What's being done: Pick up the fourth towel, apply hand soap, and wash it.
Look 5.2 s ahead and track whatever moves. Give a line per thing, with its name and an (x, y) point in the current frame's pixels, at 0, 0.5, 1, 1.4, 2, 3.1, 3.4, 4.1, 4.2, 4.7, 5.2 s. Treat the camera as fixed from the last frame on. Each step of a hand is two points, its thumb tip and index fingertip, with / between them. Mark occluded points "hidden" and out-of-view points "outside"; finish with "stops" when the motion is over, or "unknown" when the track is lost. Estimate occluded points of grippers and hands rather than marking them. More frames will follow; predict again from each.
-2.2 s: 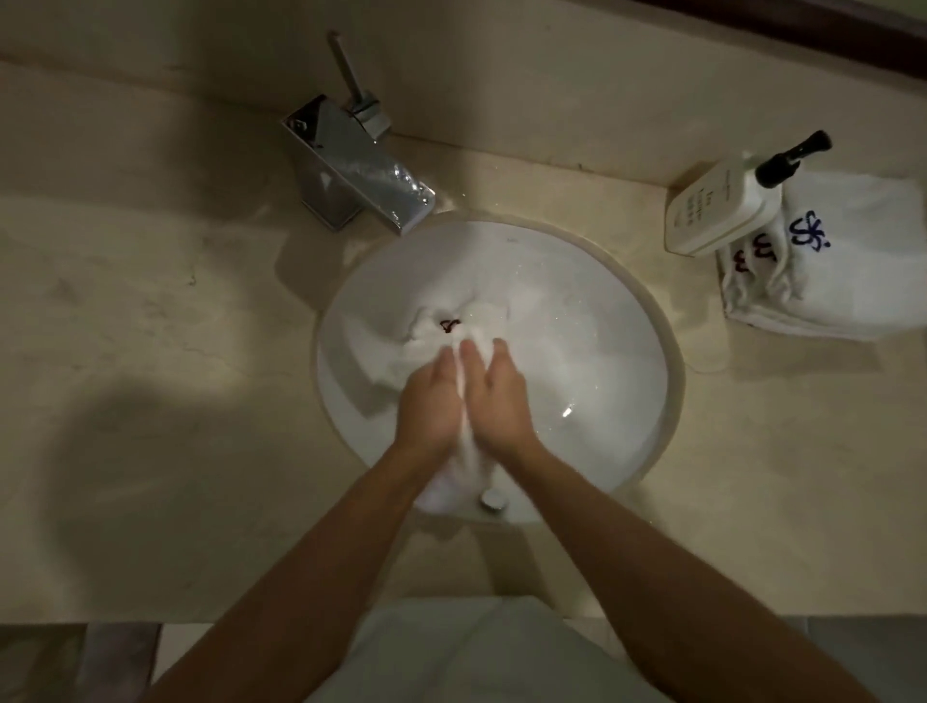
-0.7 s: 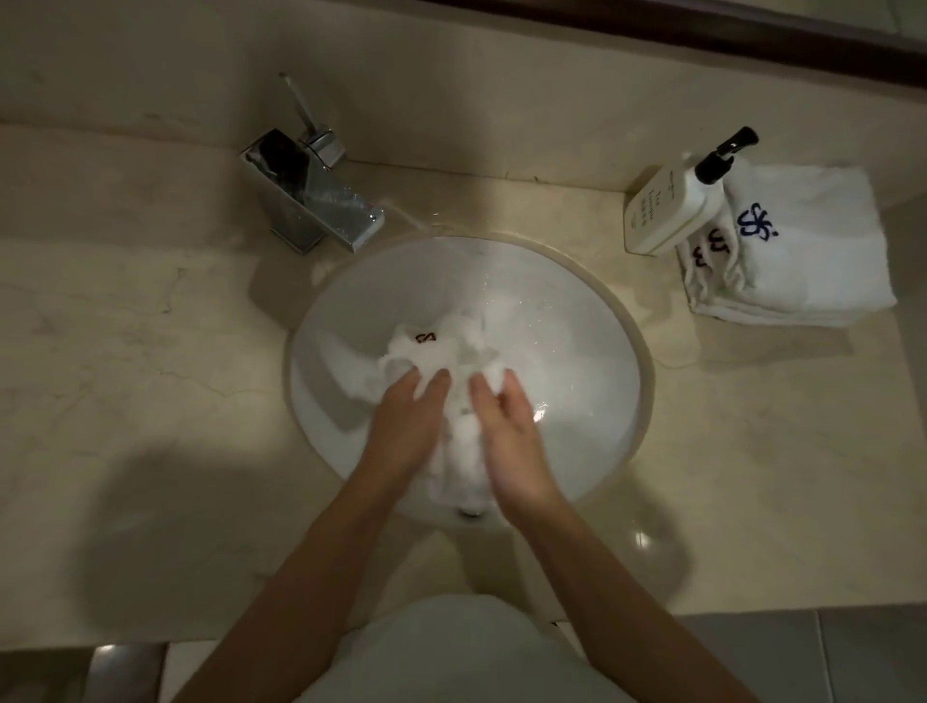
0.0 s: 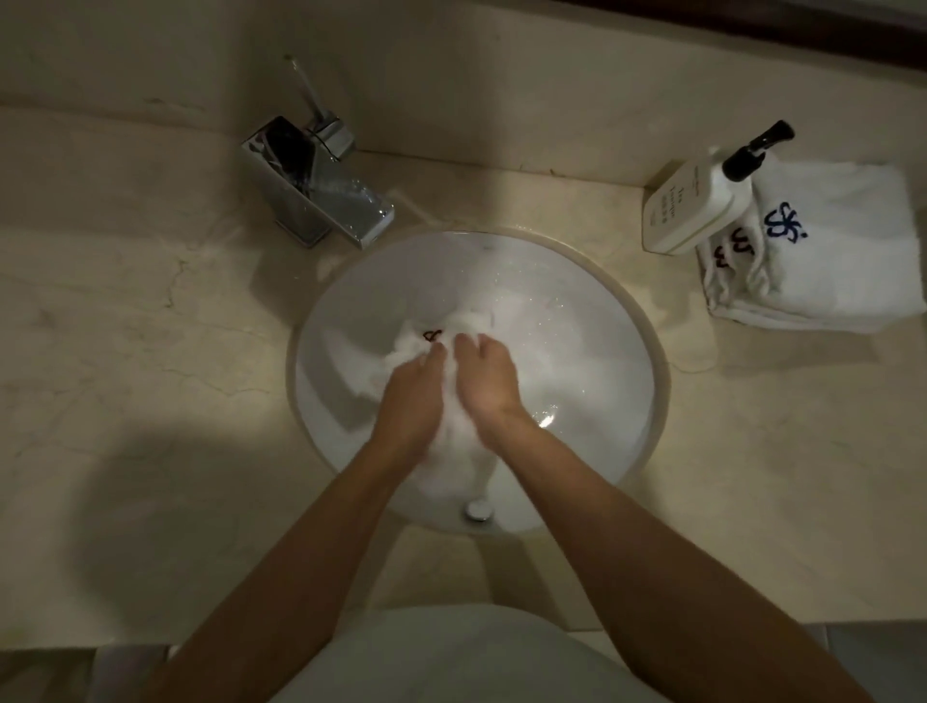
white towel with red flower emblem: (446, 399) (458, 380) (459, 426) (432, 405) (456, 401) (469, 389) (455, 409) (454, 394) (446, 396) (450, 388) (438, 400)
left hand: (433, 343)/(449, 353) (473, 387)/(478, 392) (454, 378)/(468, 400) (451, 345)/(478, 396) (428, 331)/(452, 363) (400, 383)/(412, 391) (444, 383)/(469, 401) (440, 333)/(456, 351) (435, 331)/(450, 344) (459, 334)/(472, 349) (424, 328)/(441, 350)
right hand: (461, 338)/(447, 354) (536, 332)/(505, 346) (497, 403)/(479, 419) (471, 357)/(450, 394) (478, 331)/(450, 352) (587, 371)/(556, 360) (496, 397)/(473, 396) (481, 333)/(461, 356) (472, 332)/(448, 357) (509, 314)/(486, 332) (468, 344)/(444, 365)

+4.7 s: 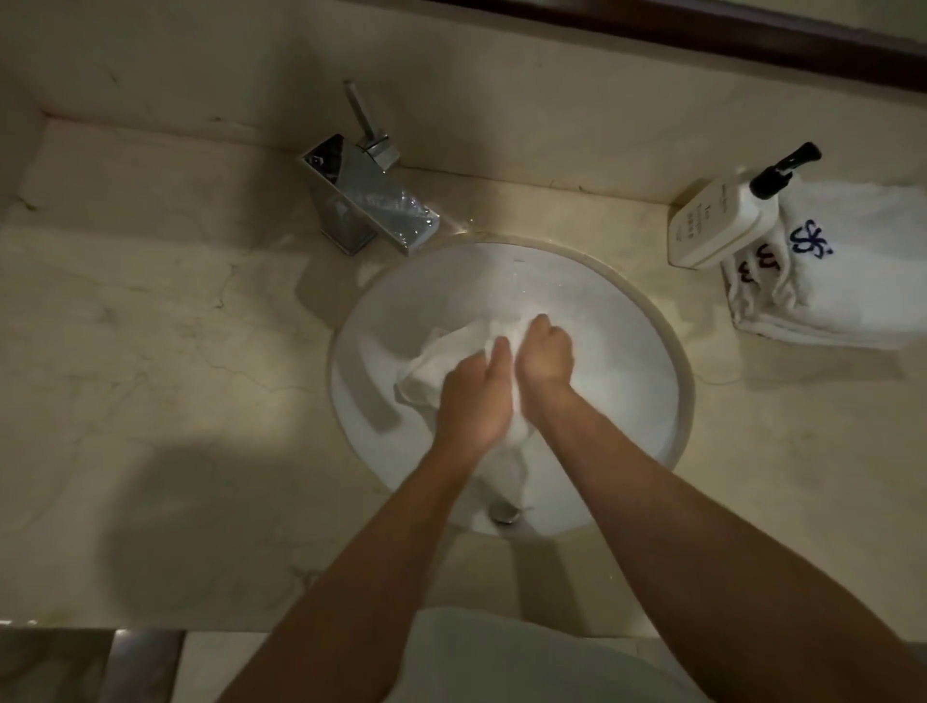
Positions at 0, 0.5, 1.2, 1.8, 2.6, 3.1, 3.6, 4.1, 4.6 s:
white towel with red flower emblem: (481, 391) (470, 403) (502, 411) (504, 384) (479, 404) (493, 431) (487, 423) (485, 409) (483, 415)
left hand: (494, 338)/(503, 354) (458, 333)/(473, 355) (444, 377)/(475, 389) (502, 360)/(520, 374) (463, 327)/(485, 361) (444, 398)/(476, 414) (451, 374)/(466, 379) (500, 372)/(504, 396) (455, 340)/(469, 361)
right hand: (540, 321)/(515, 339) (501, 348)/(476, 369) (580, 378)/(546, 369) (534, 326)/(513, 349) (489, 348)/(464, 372) (566, 407)/(522, 395) (512, 380)/(493, 391) (535, 375)/(520, 387) (503, 364)/(476, 386)

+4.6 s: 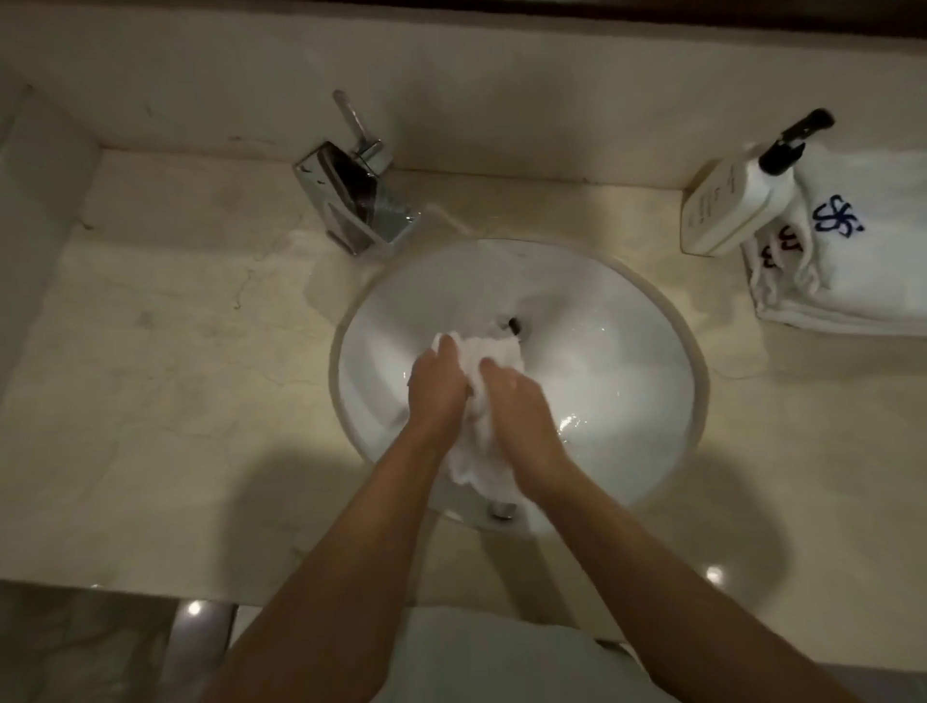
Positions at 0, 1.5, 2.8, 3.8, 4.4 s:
white towel with red flower emblem: (475, 409) (507, 400) (493, 437) (476, 417) (496, 416)
left hand: (448, 335)/(466, 356) (503, 335)/(518, 347) (467, 373)/(495, 398) (476, 359)/(481, 373) (450, 388)/(474, 373)
right hand: (491, 356)/(468, 380) (536, 329)/(510, 338) (538, 387)/(522, 388) (506, 345)/(481, 365) (562, 377)/(520, 383)

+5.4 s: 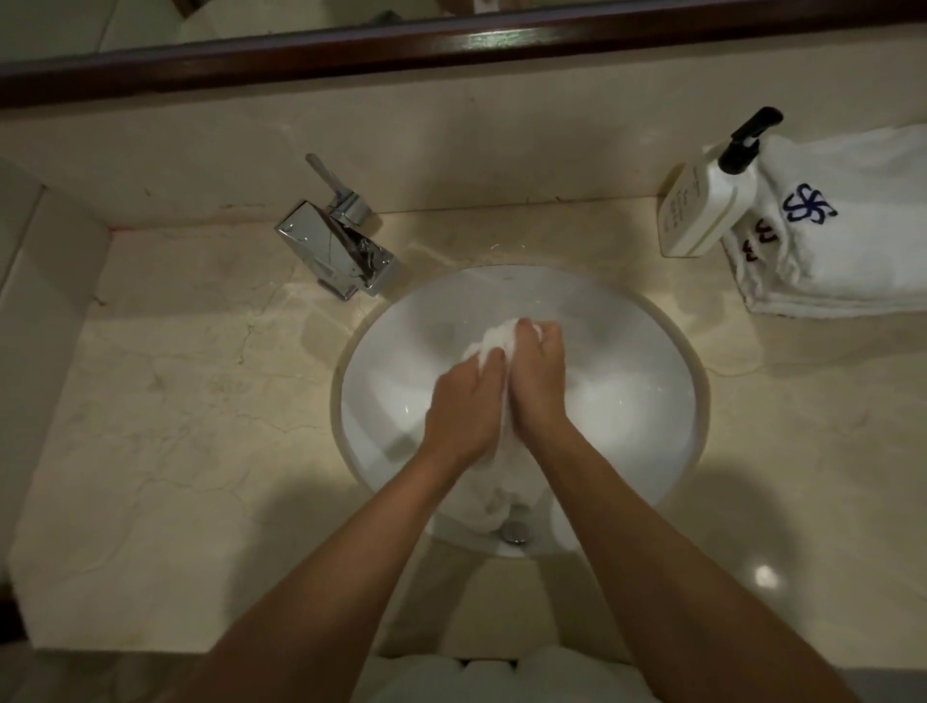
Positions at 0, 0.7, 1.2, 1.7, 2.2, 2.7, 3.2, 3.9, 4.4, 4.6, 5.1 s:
white towel with red flower emblem: (495, 428) (505, 405) (496, 424) (495, 414) (488, 411) (496, 413) (510, 435) (500, 450) (515, 437) (493, 439) (478, 437)
left hand: (486, 342)/(504, 362) (470, 324)/(504, 354) (484, 354)/(505, 373) (480, 318)/(501, 342) (458, 299)/(483, 327) (510, 286)/(525, 329) (412, 386)/(440, 380) (394, 383)/(395, 385) (434, 399)/(436, 390) (410, 354)/(434, 363) (449, 360)/(470, 379)
right hand: (523, 323)/(515, 331) (558, 318)/(513, 333) (515, 358)/(503, 361) (515, 300)/(491, 331) (495, 308)/(478, 336) (526, 270)/(503, 299) (609, 406)/(588, 384) (640, 455)/(624, 419) (604, 393)/(614, 390) (554, 419)/(526, 430) (489, 339)/(472, 353)

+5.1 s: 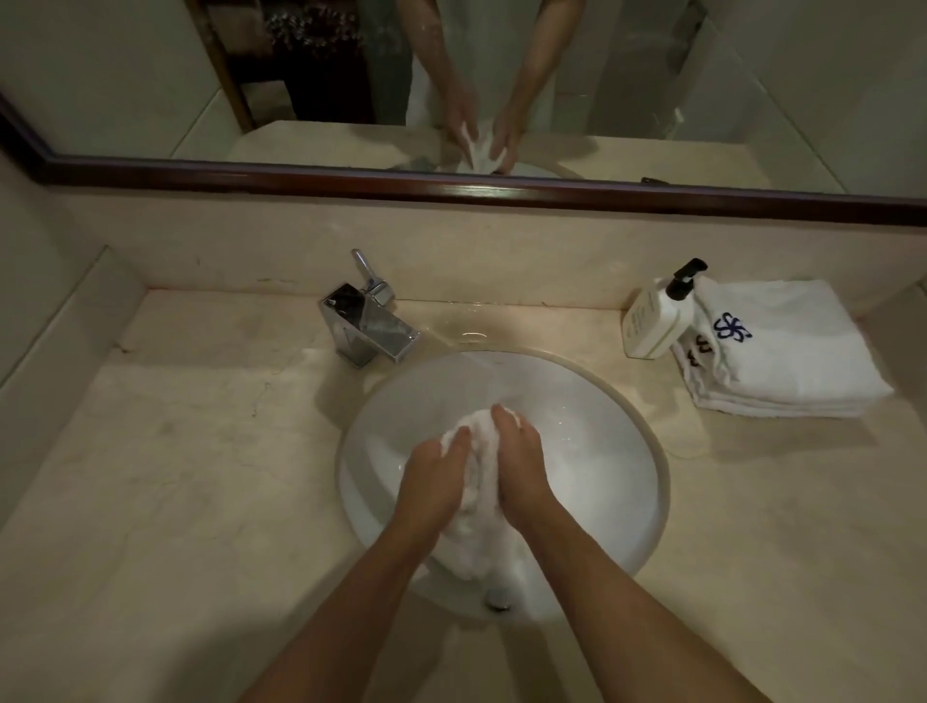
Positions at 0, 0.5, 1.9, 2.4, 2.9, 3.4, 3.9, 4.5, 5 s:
white towel with red flower emblem: (478, 493) (481, 490) (453, 491) (441, 495) (465, 479) (489, 505) (489, 478) (468, 484) (491, 478)
left hand: (459, 421)/(473, 440) (461, 421)/(461, 427) (457, 447)/(466, 450) (432, 410)/(446, 437) (446, 383)/(463, 407) (452, 487)/(454, 481) (479, 398)/(476, 429) (444, 388)/(454, 422) (485, 401)/(500, 443)
right hand: (492, 407)/(475, 419) (543, 408)/(527, 419) (478, 429)/(471, 430) (447, 414)/(448, 427) (473, 377)/(463, 390) (522, 473)/(524, 470) (508, 416)/(488, 425) (465, 425)/(456, 447) (505, 389)/(494, 412)

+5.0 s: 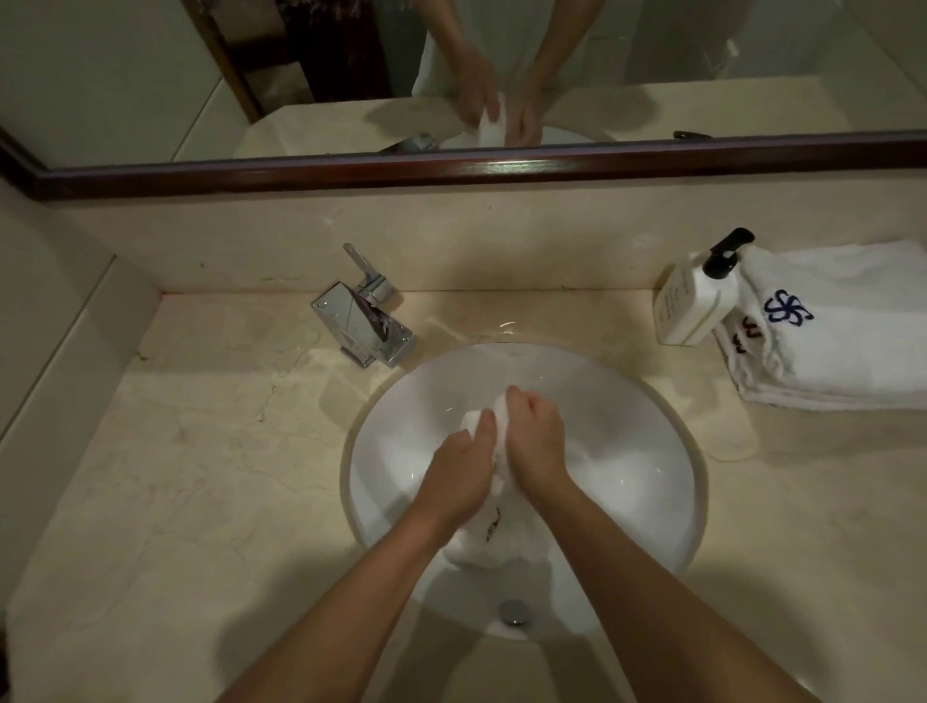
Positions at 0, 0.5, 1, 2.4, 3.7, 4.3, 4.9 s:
white towel with red flower emblem: (497, 490) (494, 492) (490, 481) (491, 478) (490, 491) (490, 462) (491, 471)
left hand: (487, 407)/(509, 450) (434, 464)/(460, 462) (476, 411)/(490, 433) (484, 430)/(505, 454) (437, 501)/(455, 470) (486, 426)/(504, 433) (491, 413)/(508, 443)
right hand: (512, 389)/(500, 416) (543, 445)/(522, 451) (506, 401)/(489, 424) (508, 387)/(496, 409) (537, 458)/(500, 463) (516, 390)/(493, 408) (509, 393)/(490, 416)

